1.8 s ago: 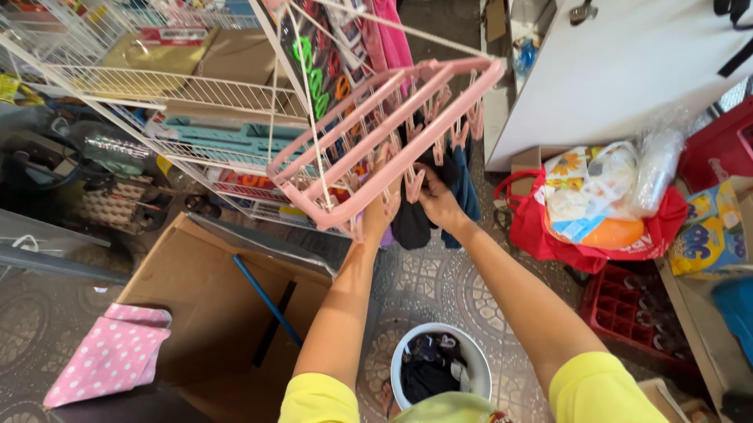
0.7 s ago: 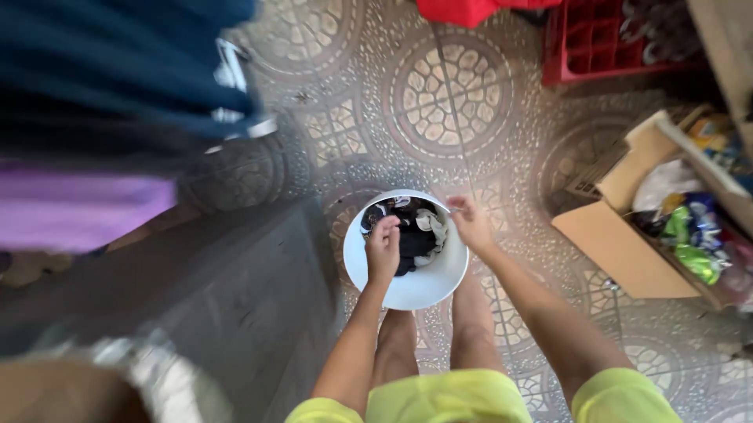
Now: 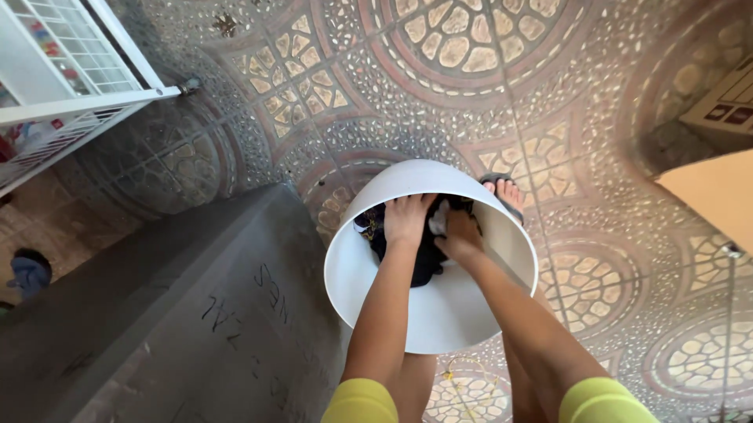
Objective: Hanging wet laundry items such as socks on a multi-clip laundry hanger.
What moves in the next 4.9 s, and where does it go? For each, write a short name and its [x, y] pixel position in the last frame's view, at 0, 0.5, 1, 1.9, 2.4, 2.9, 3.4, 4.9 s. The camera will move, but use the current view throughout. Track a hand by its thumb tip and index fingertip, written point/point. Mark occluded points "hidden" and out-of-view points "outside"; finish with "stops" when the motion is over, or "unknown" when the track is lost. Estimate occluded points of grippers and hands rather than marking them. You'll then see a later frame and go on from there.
dark underwear with yellow trim: hidden hidden hidden [445, 247] [451, 247] [439, 326] outside hidden
white ankle sock with gray lettering: [439, 219] [411, 278] [409, 383] stops
navy sock with yellow pattern: [368, 223] [383, 241] [383, 247] [383, 275] stops
left hand: [421, 208]/[432, 183] [384, 272]/[380, 261] [387, 271]/[376, 258] [422, 219]/[414, 212] [435, 224]/[439, 206] [454, 372]/[450, 365] outside unknown
right hand: [436, 244]/[448, 208] [409, 277]/[416, 253] [441, 207]/[446, 193] [459, 216]/[463, 208] [455, 230]/[462, 225] [455, 308]/[466, 312] outside/[468, 387] unknown

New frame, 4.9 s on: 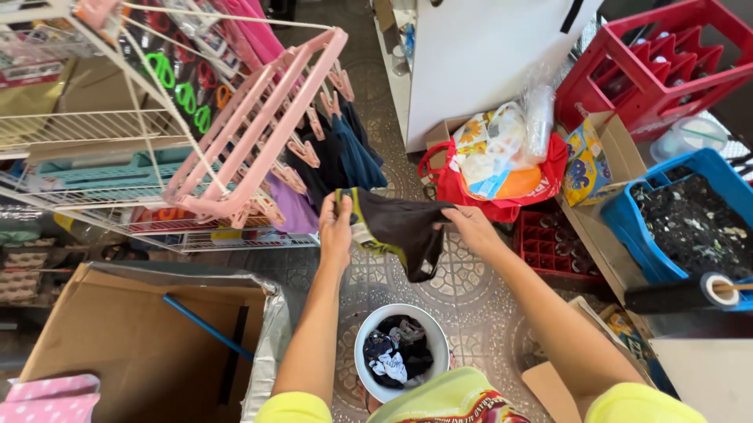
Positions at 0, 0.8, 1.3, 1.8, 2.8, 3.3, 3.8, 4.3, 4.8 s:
pink multi-clip laundry hanger: [259, 123] [259, 123] [259, 123] [259, 123] [253, 143] [266, 135] [239, 139] [251, 131] [247, 132]
dark underwear with yellow trim: [398, 229] [424, 251] [427, 241] [422, 225] [326, 256] [332, 239] [345, 244] [341, 222] [338, 219]
left hand: [345, 198]/[346, 193] [421, 225]/[423, 216] [417, 215]/[428, 209] [402, 204]/[410, 205] [271, 213]/[270, 220] [255, 196]/[238, 176] [293, 190]/[266, 165] [298, 175]/[298, 163] [286, 172]/[299, 169]
right hand: [445, 211]/[435, 216] [443, 205]/[443, 181] [442, 216]/[449, 218] [434, 200]/[436, 192] [320, 218]/[323, 214] [295, 213]/[293, 204] [315, 207]/[311, 201] [317, 189]/[315, 185] [307, 180]/[304, 172]

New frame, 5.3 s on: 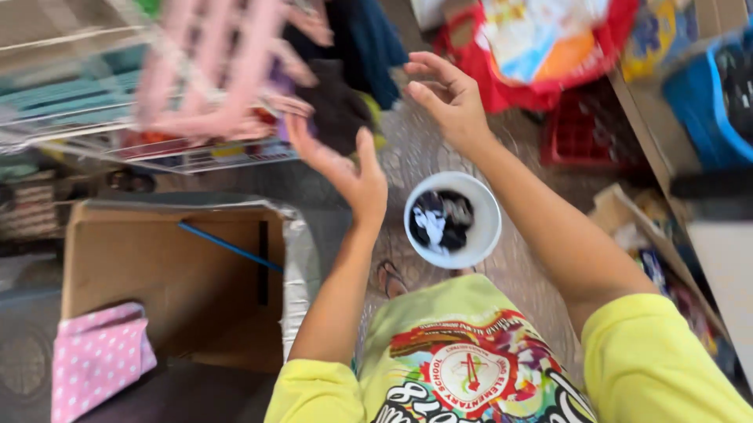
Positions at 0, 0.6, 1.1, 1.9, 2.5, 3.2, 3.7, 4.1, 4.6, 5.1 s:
gray sock with pink and teal pattern: [456, 209] [456, 209] [451, 233] [464, 231] [499, 209] [474, 195] [429, 218] [393, 214] [354, 224] [338, 215]
left hand: [367, 130]/[310, 114] [461, 208]/[462, 201] [440, 228]/[444, 229] [460, 241]/[463, 223] [492, 213]/[485, 199] [445, 204]/[445, 209] [416, 208]/[431, 194] [377, 213]/[386, 210] [343, 226]/[316, 207] [305, 210]/[289, 191]
right hand: [413, 92]/[412, 61] [482, 234]/[488, 229] [439, 247]/[443, 242] [463, 235]/[469, 234] [509, 235]/[511, 222] [494, 191]/[507, 192] [464, 184]/[454, 180] [413, 208]/[406, 198] [371, 227]/[363, 208] [333, 215]/[330, 195]

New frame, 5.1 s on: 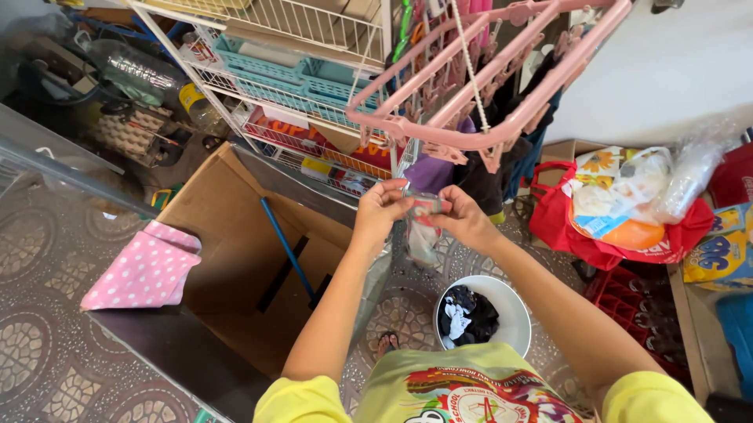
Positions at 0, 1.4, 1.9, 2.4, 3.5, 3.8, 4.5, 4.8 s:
pink multi-clip laundry hanger: [485, 76] [490, 93] [493, 92] [502, 94] [511, 89] [502, 86] stops
gray sock with pink and teal pattern: [422, 226] [459, 163] [458, 151] [466, 155] [467, 161] hidden hidden hidden
left hand: [412, 203]/[406, 184] [451, 104]/[434, 85] [447, 110]/[446, 103] [447, 114]/[451, 108] [463, 142]/[452, 116] [457, 183]/[455, 166] [496, 306]/[499, 290] [470, 326]/[478, 314]
right hand: [430, 219]/[435, 203] [457, 118]/[458, 108] [448, 123]/[449, 121] [465, 116]/[464, 122] [457, 149]/[461, 133] [456, 194]/[458, 178] [542, 341]/[551, 334] [498, 346]/[505, 339]

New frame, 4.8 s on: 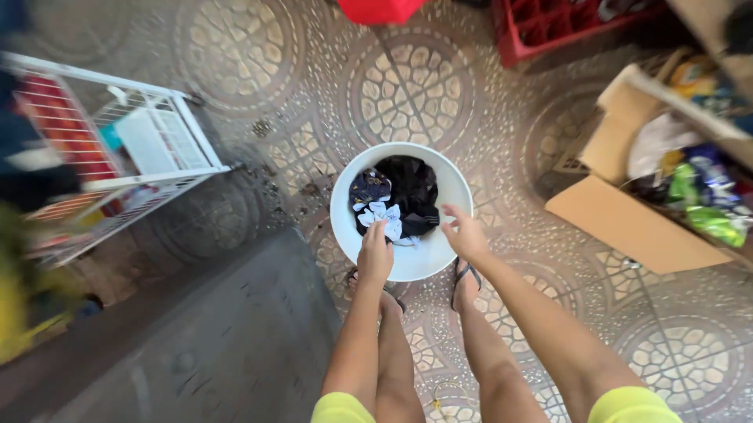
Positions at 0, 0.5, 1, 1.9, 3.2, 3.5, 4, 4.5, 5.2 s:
white ankle sock with gray lettering: [381, 219] [389, 208] [395, 214] [241, 359] outside outside outside hidden hidden
left hand: [390, 242]/[385, 219] [393, 218]/[393, 211] [381, 221]/[376, 211] [195, 328]/[197, 322] unknown
right hand: [443, 224]/[444, 204] [421, 228]/[422, 214] [422, 211]/[412, 206] outside unknown

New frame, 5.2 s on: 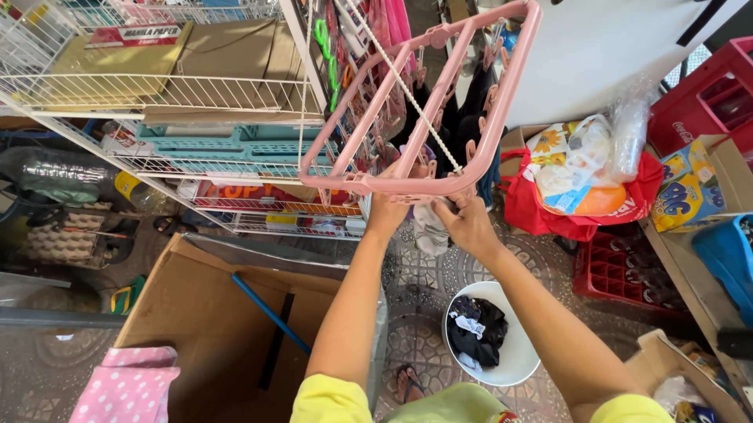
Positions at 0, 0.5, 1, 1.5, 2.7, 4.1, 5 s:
pink multi-clip laundry hanger: [421, 106] [423, 108] [418, 113] [419, 108] [420, 97] [396, 153] hidden
white ankle sock with gray lettering: [431, 228] [430, 227] [467, 250] [479, 242] [488, 219] stops
left hand: [415, 181]/[412, 162] [426, 174]/[419, 161] [444, 251]/[429, 232] [473, 177]/[479, 174] [337, 187]/[325, 158] [416, 210]/[401, 165] [474, 337]/[473, 330]
right hand: [434, 204]/[435, 191] [432, 212]/[433, 205] [469, 234]/[473, 226] [486, 216]/[481, 217] [438, 223]/[480, 176] [524, 133]/[519, 111] [495, 352]/[495, 343]

